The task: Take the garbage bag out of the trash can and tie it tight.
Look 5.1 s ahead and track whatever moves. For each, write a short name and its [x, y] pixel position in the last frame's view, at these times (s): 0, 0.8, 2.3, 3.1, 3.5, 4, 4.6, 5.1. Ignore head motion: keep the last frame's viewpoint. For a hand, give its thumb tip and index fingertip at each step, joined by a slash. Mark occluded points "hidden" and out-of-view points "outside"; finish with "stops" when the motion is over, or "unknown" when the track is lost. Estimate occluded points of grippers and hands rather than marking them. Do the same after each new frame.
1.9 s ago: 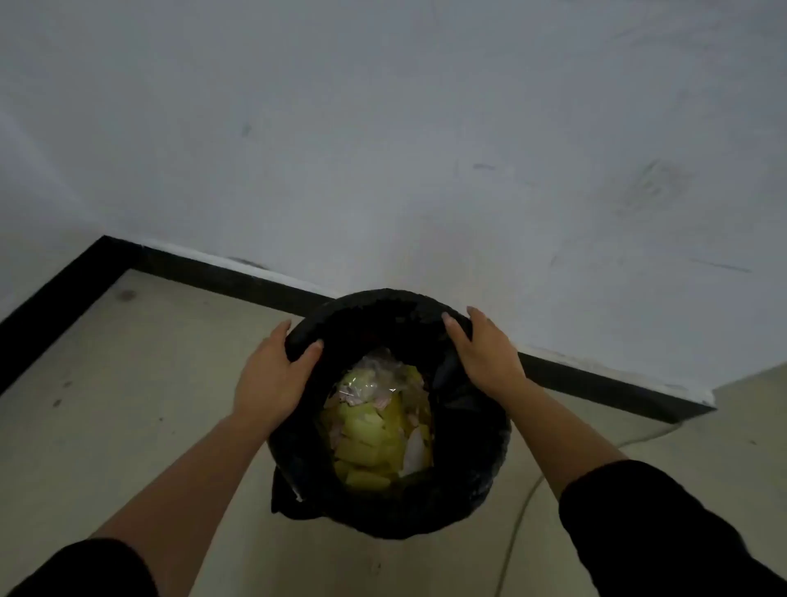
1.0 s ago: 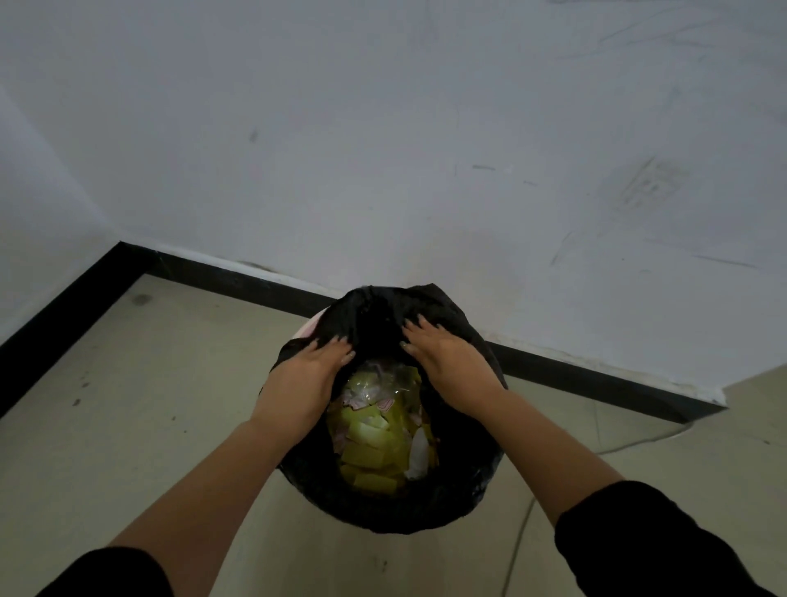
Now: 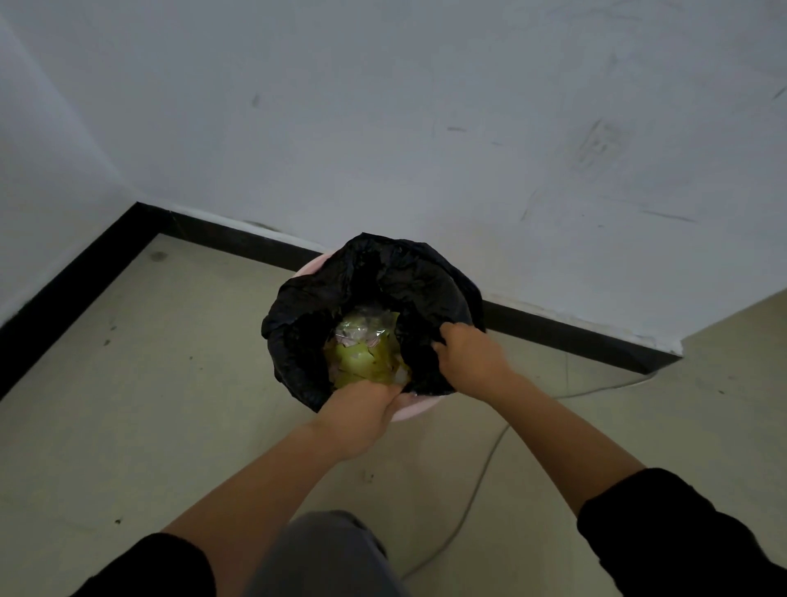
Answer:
black garbage bag: [371, 326] [349, 313] [365, 326] [132, 172] [73, 321] [125, 380] [124, 407] [128, 402]
left hand: [405, 390]/[390, 403] [284, 340]/[213, 344] [327, 311]/[335, 332] outside outside [61, 335]/[87, 347] [76, 385]/[92, 402] [32, 374]/[56, 391]
right hand: [434, 335]/[445, 347] [410, 287]/[451, 259] [402, 299]/[397, 281] outside [101, 249]/[119, 260] [147, 336]/[187, 317] [147, 394]/[178, 375] [176, 346]/[193, 342]

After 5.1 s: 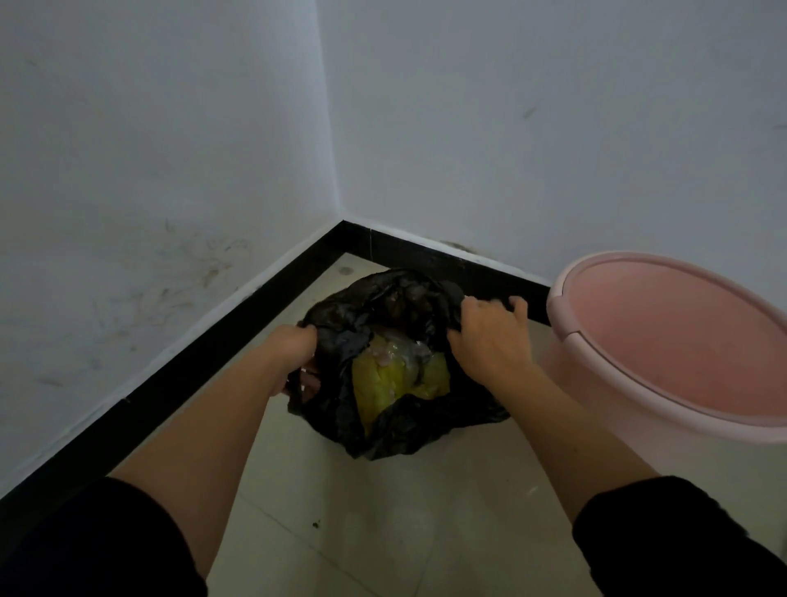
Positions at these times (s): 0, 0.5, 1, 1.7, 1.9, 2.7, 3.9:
black garbage bag: [391, 375] [392, 372] [391, 368] [395, 355] [400, 363] [409, 386] [400, 391]
left hand: [315, 328]/[321, 353] [353, 346]/[320, 284] [299, 301]/[310, 285] [304, 182]/[296, 202] [329, 173]/[320, 184] [452, 245]/[439, 239] [406, 276]/[428, 280]
right hand: [451, 323]/[465, 323] [420, 328]/[433, 309] [475, 314]/[479, 305] [508, 178]/[513, 198] [493, 180]/[478, 219] [427, 220]/[428, 222] [468, 260]/[464, 269]

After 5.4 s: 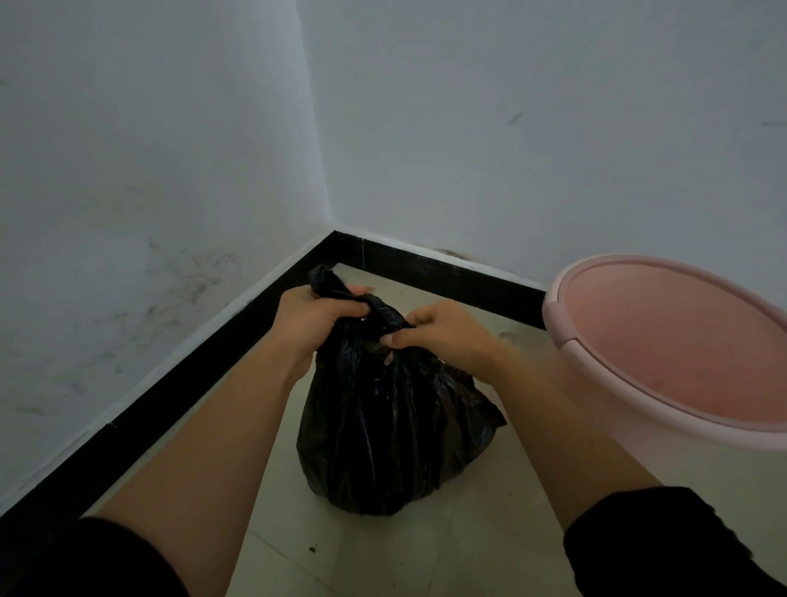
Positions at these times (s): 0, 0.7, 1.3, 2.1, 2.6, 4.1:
black garbage bag: [387, 421] [393, 419] [394, 417] [394, 416] [404, 411] [408, 413]
left hand: [368, 309]/[369, 287] [375, 307]/[396, 296] [288, 355]/[294, 349] [346, 339]/[349, 357] [319, 357]/[321, 377] [381, 329]/[386, 342]
right hand: [386, 338]/[392, 347] [413, 274]/[402, 279] [483, 320]/[460, 331] [418, 328]/[429, 359] [467, 344]/[468, 368] [406, 337]/[415, 331]

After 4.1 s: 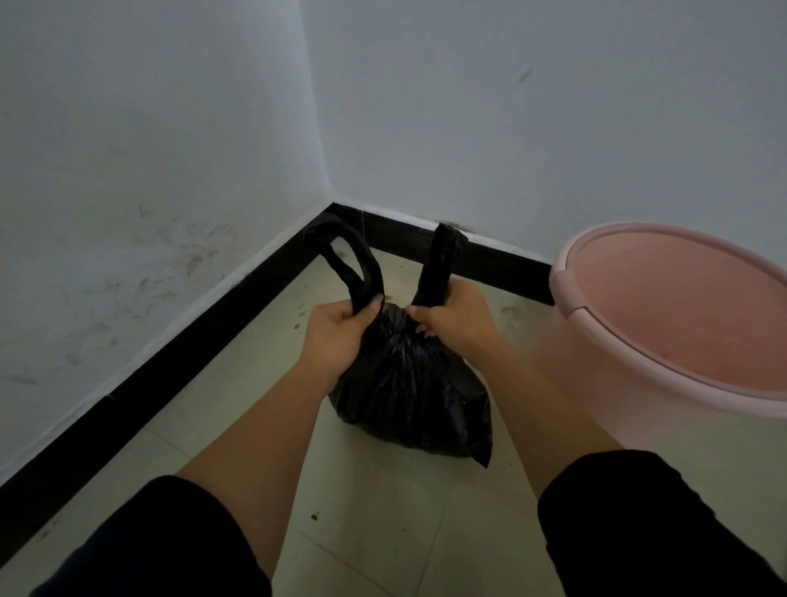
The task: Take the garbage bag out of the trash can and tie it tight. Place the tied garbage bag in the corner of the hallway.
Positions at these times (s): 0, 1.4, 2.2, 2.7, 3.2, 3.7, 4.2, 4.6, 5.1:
black garbage bag: [409, 384] [435, 405] [427, 395] [425, 338] hidden hidden hidden hidden hidden
left hand: [382, 298]/[387, 312] [431, 349]/[416, 336] [414, 337]/[391, 342] [383, 321]/[363, 301] unknown
right hand: [408, 307]/[417, 302] [404, 267]/[414, 267] [406, 236]/[418, 237] [365, 166]/[366, 154] unknown

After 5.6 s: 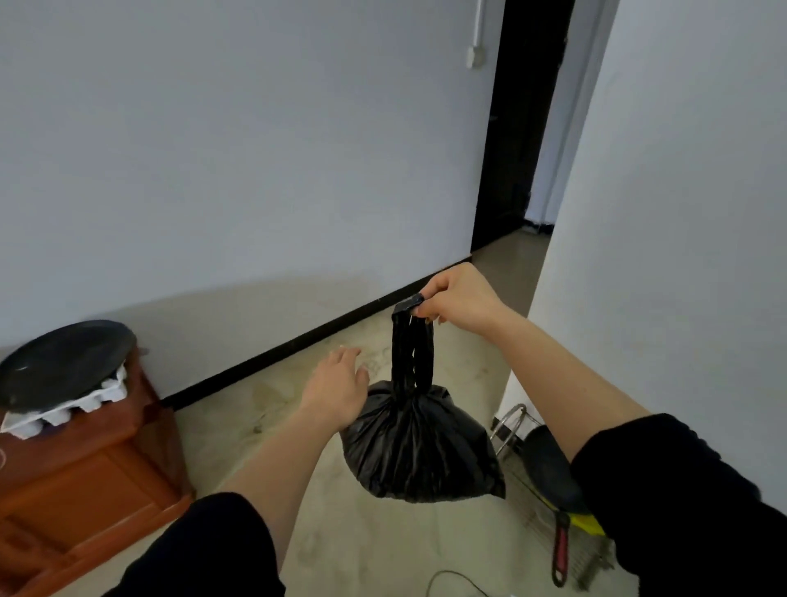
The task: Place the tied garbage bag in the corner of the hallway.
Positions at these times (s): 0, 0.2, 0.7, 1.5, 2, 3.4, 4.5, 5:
black garbage bag: [418, 443] [387, 371] [392, 283] [417, 221] [430, 223] [448, 263] [446, 256] [456, 253]
left hand: [364, 363]/[357, 345] [350, 303]/[346, 293] [366, 227]/[364, 223] [401, 172]/[403, 169] [419, 175]/[420, 172] [433, 217]/[437, 216] [432, 218]/[435, 212] [422, 195]/[420, 193]
right hand: [419, 310]/[420, 309] [391, 267]/[390, 267] [389, 216]/[388, 214] [421, 180]/[419, 176] [432, 191]/[431, 190] [455, 236]/[455, 238] [443, 231]/[448, 231] [428, 201]/[430, 200]

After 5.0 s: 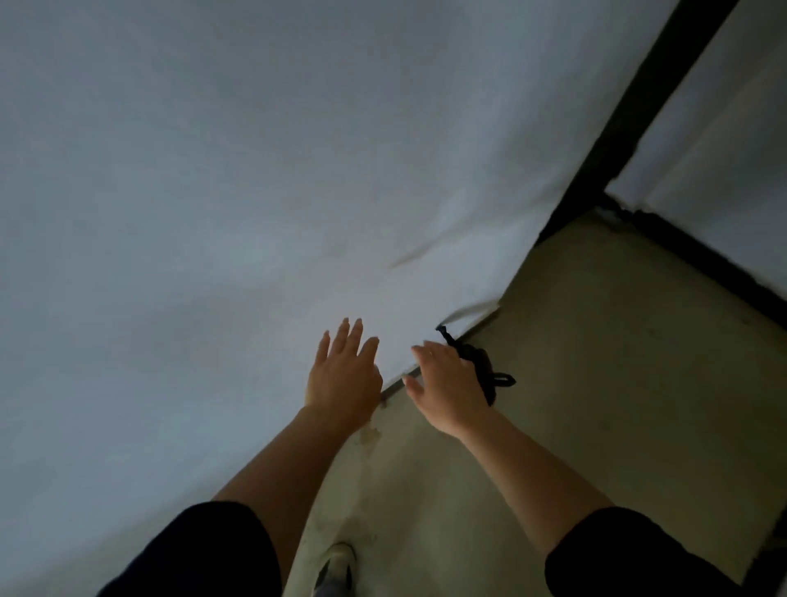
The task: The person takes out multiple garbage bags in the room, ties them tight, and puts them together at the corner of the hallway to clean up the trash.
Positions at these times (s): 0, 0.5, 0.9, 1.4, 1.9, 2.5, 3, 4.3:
left hand: [377, 355]/[374, 321] outside unknown
right hand: [402, 369]/[412, 341] outside unknown

